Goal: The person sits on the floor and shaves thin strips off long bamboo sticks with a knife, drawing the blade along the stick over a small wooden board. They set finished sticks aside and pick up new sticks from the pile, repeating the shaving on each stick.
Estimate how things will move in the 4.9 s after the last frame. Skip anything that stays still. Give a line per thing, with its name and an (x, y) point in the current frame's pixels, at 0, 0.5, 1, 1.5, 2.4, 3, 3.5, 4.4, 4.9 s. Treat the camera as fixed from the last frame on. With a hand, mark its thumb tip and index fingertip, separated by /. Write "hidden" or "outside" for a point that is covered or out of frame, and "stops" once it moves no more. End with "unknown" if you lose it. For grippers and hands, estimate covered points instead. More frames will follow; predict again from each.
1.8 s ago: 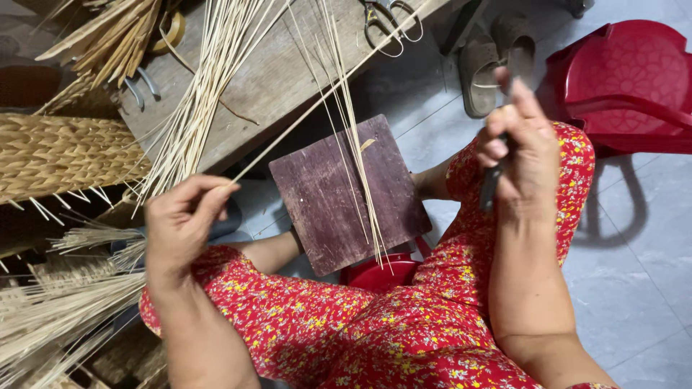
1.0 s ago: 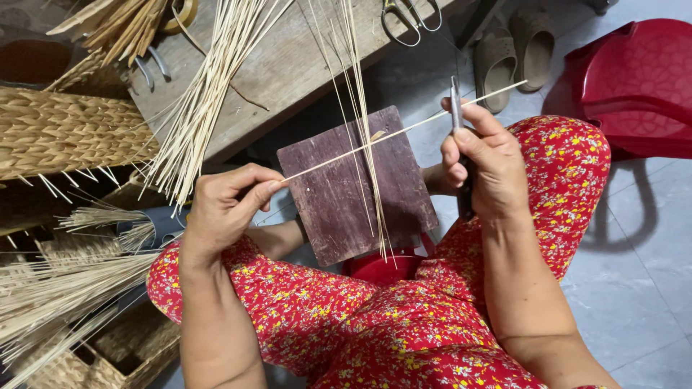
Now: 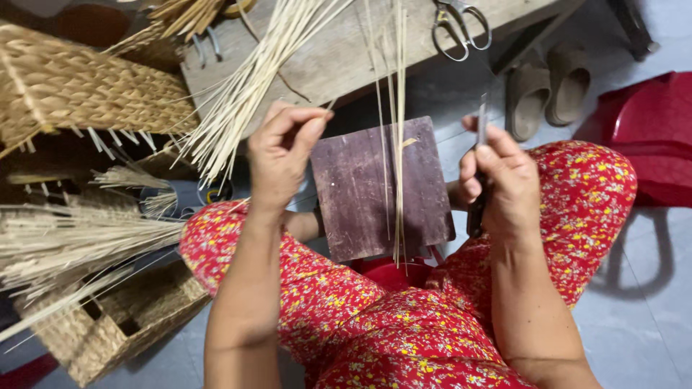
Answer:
knife with black handle: (479, 164) (406, 213) (429, 183) (452, 169) (471, 167) (432, 190) (430, 178) (477, 197) (532, 177)
single thin bamboo stick: (332, 104) (296, 99) (402, 136) (439, 127) (420, 148) (454, 123) (465, 127) (438, 185) (341, 189)
left hand: (320, 122)/(321, 116) (332, 118)/(333, 109) (371, 136)/(376, 127) (353, 139)/(354, 121) (370, 166)/(370, 164) (372, 155)/(374, 149) (378, 171)/(381, 170) (324, 253)/(330, 247) (260, 282)/(268, 275)
right hand: (482, 148)/(472, 123) (407, 203)/(391, 169) (433, 169)/(423, 134) (453, 157)/(449, 124) (476, 152)/(469, 127) (430, 177)/(424, 137) (429, 172)/(417, 148) (478, 184)/(460, 157) (531, 156)/(523, 121)

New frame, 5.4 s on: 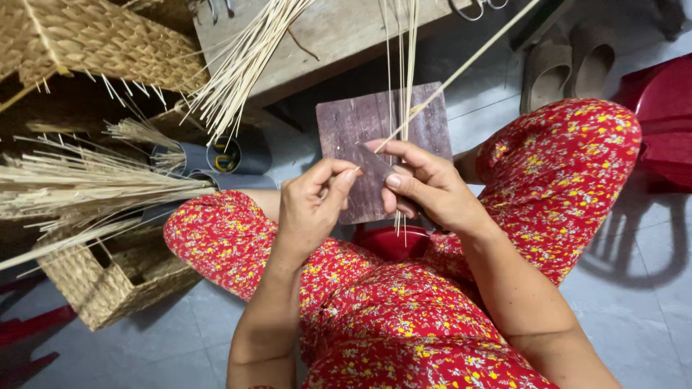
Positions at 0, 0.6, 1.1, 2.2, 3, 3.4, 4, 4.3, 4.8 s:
knife with black handle: (400, 189) (451, 154) (503, 141) (407, 186) (441, 164) (495, 141) (431, 170) (466, 155) (560, 134)
single thin bamboo stick: (449, 81) (439, 122) (404, 156) (458, 114) (446, 119) (418, 143) (454, 111) (450, 125) (307, 67)
left hand: (351, 174)/(356, 171) (330, 191)/(336, 188) (296, 215)/(300, 210) (371, 171)/(373, 166) (341, 186)/(345, 183) (314, 200)/(320, 197) (344, 189)/(350, 186) (342, 191)/(347, 188) (301, 152)/(307, 144)
right hand: (396, 177)/(378, 146) (449, 142)/(433, 119) (504, 126)/(489, 100) (400, 177)/(382, 159) (434, 154)/(416, 133) (494, 127)/(480, 103) (430, 158)/(415, 130) (467, 142)/(451, 118) (573, 96)/(569, 71)

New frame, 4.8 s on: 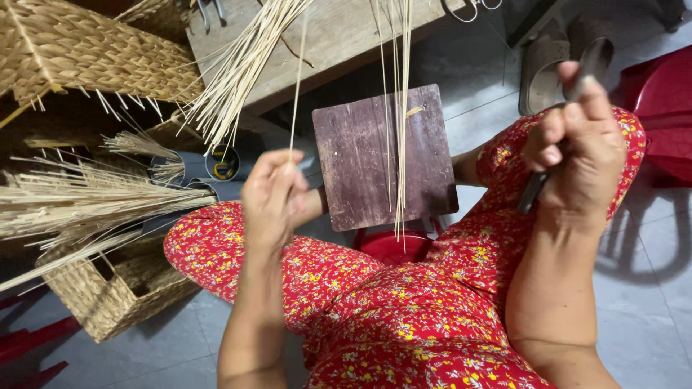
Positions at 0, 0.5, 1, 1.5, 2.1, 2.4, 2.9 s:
knife with black handle: (557, 143) (514, 133) (487, 129) (487, 134) (489, 137) (489, 137) (480, 134)
single thin bamboo stick: (298, 81) (356, 54) hidden hidden hidden hidden hidden
small bunch of thin bamboo sticks: (403, 89) (403, 89) (393, 84) (286, 46) (377, 59) (401, 69) (409, 63)
left hand: (295, 167)/(301, 158) (371, 97)/(370, 88) (405, 103)/(404, 98) (340, 81)/(349, 73) (389, 101)/(396, 106) (408, 116)/(404, 111) (419, 111)/(407, 95)
right hand: (568, 104)/(564, 79) (522, 112)/(510, 89) (490, 108)/(477, 89) (491, 114)/(478, 95) (493, 116)/(478, 98) (492, 114)/(477, 96) (482, 113)/(469, 96)

